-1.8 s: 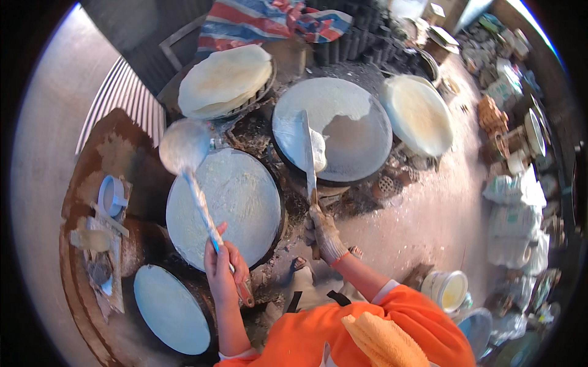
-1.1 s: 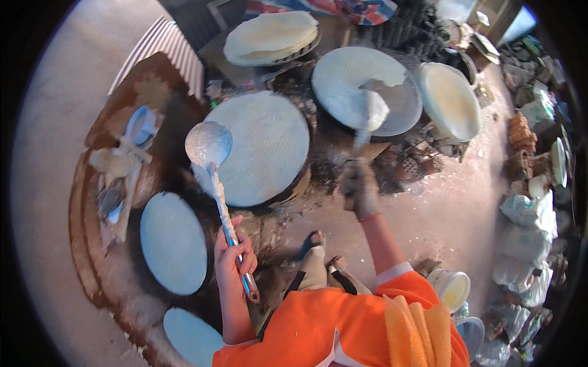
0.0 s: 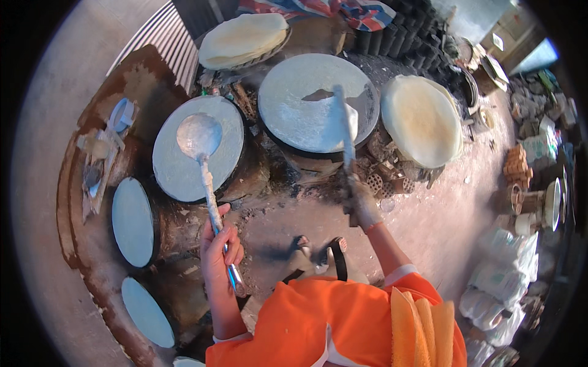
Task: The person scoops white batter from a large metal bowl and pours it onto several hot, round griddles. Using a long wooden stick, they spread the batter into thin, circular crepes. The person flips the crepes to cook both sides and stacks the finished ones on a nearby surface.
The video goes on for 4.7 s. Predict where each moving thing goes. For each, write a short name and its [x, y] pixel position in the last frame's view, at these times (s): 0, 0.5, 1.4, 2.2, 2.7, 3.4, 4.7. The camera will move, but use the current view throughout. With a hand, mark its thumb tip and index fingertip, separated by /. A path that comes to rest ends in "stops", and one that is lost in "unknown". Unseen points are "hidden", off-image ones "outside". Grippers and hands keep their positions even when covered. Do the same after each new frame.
metal ladle: [208, 183] [254, 159] [282, 117] [280, 114] [278, 113] [260, 111] [175, 308]
long wooden spreading stick: [348, 147] [343, 160] [358, 128] [334, 112] [316, 121] [305, 127] [189, 317]
left hand: [225, 227]/[224, 208] [263, 198]/[267, 183] [277, 146]/[286, 136] [273, 132]/[284, 125] [278, 130]/[280, 129] [254, 123]/[270, 123] [186, 318]/[188, 307]
right hand: [348, 177]/[346, 193] [369, 180]/[367, 190] [367, 157]/[367, 149] [352, 146]/[353, 133] [334, 166]/[332, 154] [327, 160]/[331, 147] [224, 178]/[226, 189]

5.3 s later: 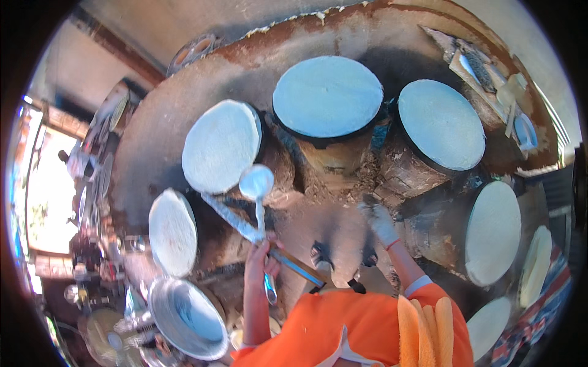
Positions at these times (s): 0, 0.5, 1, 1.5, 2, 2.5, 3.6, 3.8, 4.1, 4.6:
metal ladle: [260, 220] [213, 198] [177, 181] [134, 248] [165, 294] [149, 296] [144, 233] [143, 222] [167, 227] [236, 241]
long wooden spreading stick: [262, 241] [216, 223] [184, 214] [149, 271] [173, 304] [159, 305] [152, 252] [146, 242] [172, 243] [225, 262]
large round crepe with brown spots: [173, 232] [173, 232] [173, 232] [173, 232] [172, 235] [146, 247] [215, 150] [186, 158] [176, 154] [462, 363]
left hand: [264, 242]/[270, 236] [210, 221]/[219, 211] [183, 224]/[192, 209] [148, 278]/[152, 261] [172, 305]/[174, 298] [157, 306]/[158, 298] [149, 253]/[155, 244] [145, 247]/[150, 238] [168, 241]/[172, 235] [255, 262]/[267, 256]
right hand: [358, 210]/[365, 197] [323, 114]/[344, 93] [376, 134]/[365, 129] [272, 141]/[273, 142] [189, 200]/[198, 192] [166, 218]/[171, 211] [266, 124]/[277, 117] [238, 119]/[244, 109] [250, 126]/[258, 116] outside

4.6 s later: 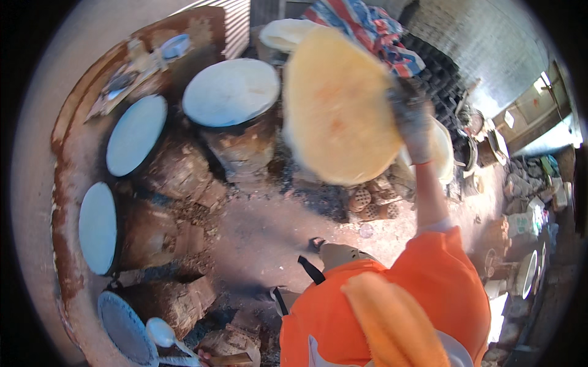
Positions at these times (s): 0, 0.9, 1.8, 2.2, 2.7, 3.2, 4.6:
metal ladle: [179, 345] [190, 348] outside outside hidden outside outside
long wooden spreading stick: [200, 361] [204, 352] outside outside hidden outside outside
left hand: [204, 335]/[201, 324] [203, 352]/[204, 346] outside outside unknown
right hand: [401, 94]/[399, 81] [239, 293]/[222, 283] outside outside unknown

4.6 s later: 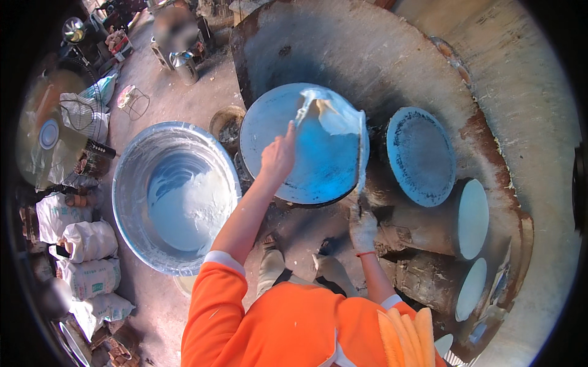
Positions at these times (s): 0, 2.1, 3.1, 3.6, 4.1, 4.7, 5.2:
metal ladle: [300, 117] [243, 157] [211, 174] [193, 258] [219, 251] [255, 236] [300, 206]
long wooden spreading stick: [362, 170] [322, 148] [263, 198] [280, 210] [290, 212] [311, 205] [351, 173]
left hand: [285, 149]/[289, 125] [242, 191]/[237, 169] [231, 242]/[224, 217] [218, 300]/[206, 272] [247, 291]/[231, 265] [280, 275]/[264, 248] [312, 247]/[302, 220]
right hand: [355, 205]/[361, 193] [331, 171]/[326, 155] [283, 233]/[277, 235] [277, 236]/[273, 238] [303, 244]/[300, 253] [330, 234]/[331, 243] [364, 213]/[365, 212]

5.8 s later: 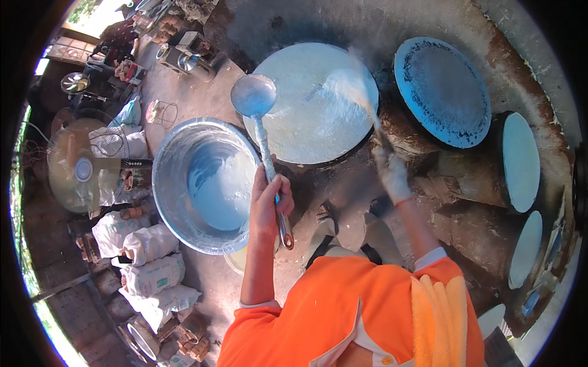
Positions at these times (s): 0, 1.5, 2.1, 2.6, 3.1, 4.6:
metal ladle: [264, 149] [289, 167] [266, 64] [380, 51] [465, 93] [413, 71]
long wooden spreading stick: [372, 119] [329, 142] [280, 180] [385, 149] [462, 129] [472, 103]
left hand: [277, 179]/[274, 159] [279, 183]/[295, 180] [245, 70]/[282, 67] [365, 46]/[396, 59] [456, 102]/[458, 105] [403, 95]/[407, 89]
right hand: [377, 149]/[376, 146] [348, 173]/[351, 189] [307, 189]/[306, 178] [337, 183]/[333, 177] [453, 151]/[448, 146] [460, 128]/[459, 121]

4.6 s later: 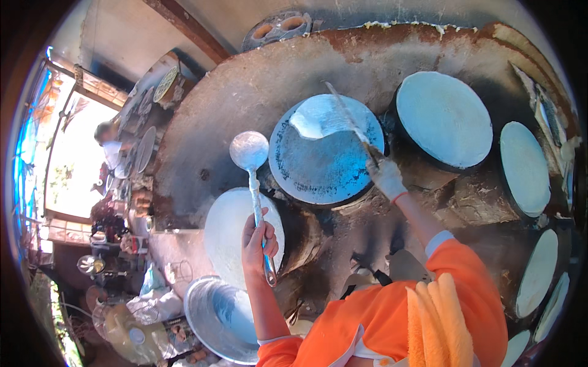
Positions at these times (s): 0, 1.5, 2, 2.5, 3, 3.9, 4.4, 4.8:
metal ladle: [255, 197] [275, 213] [262, 239] [230, 277] [249, 297] [280, 262] [304, 238] [327, 221]
long wooden spreading stick: [356, 128] [318, 155] [313, 211] [292, 201] [314, 222] [374, 182] [385, 173] [372, 169]
left hand: [259, 224]/[263, 212] [286, 237]/[274, 226] [277, 274]/[276, 264] [254, 307]/[246, 293] [272, 326]/[263, 313] [300, 283]/[294, 271] [319, 261]/[315, 249] [338, 245]/[335, 233]
right hand: [361, 162]/[358, 154] [346, 177]/[340, 170] [338, 229]/[327, 228] [297, 229]/[297, 237] [323, 241]/[320, 244] [396, 214]/[396, 224] [404, 203]/[406, 208] [397, 184]/[398, 192]

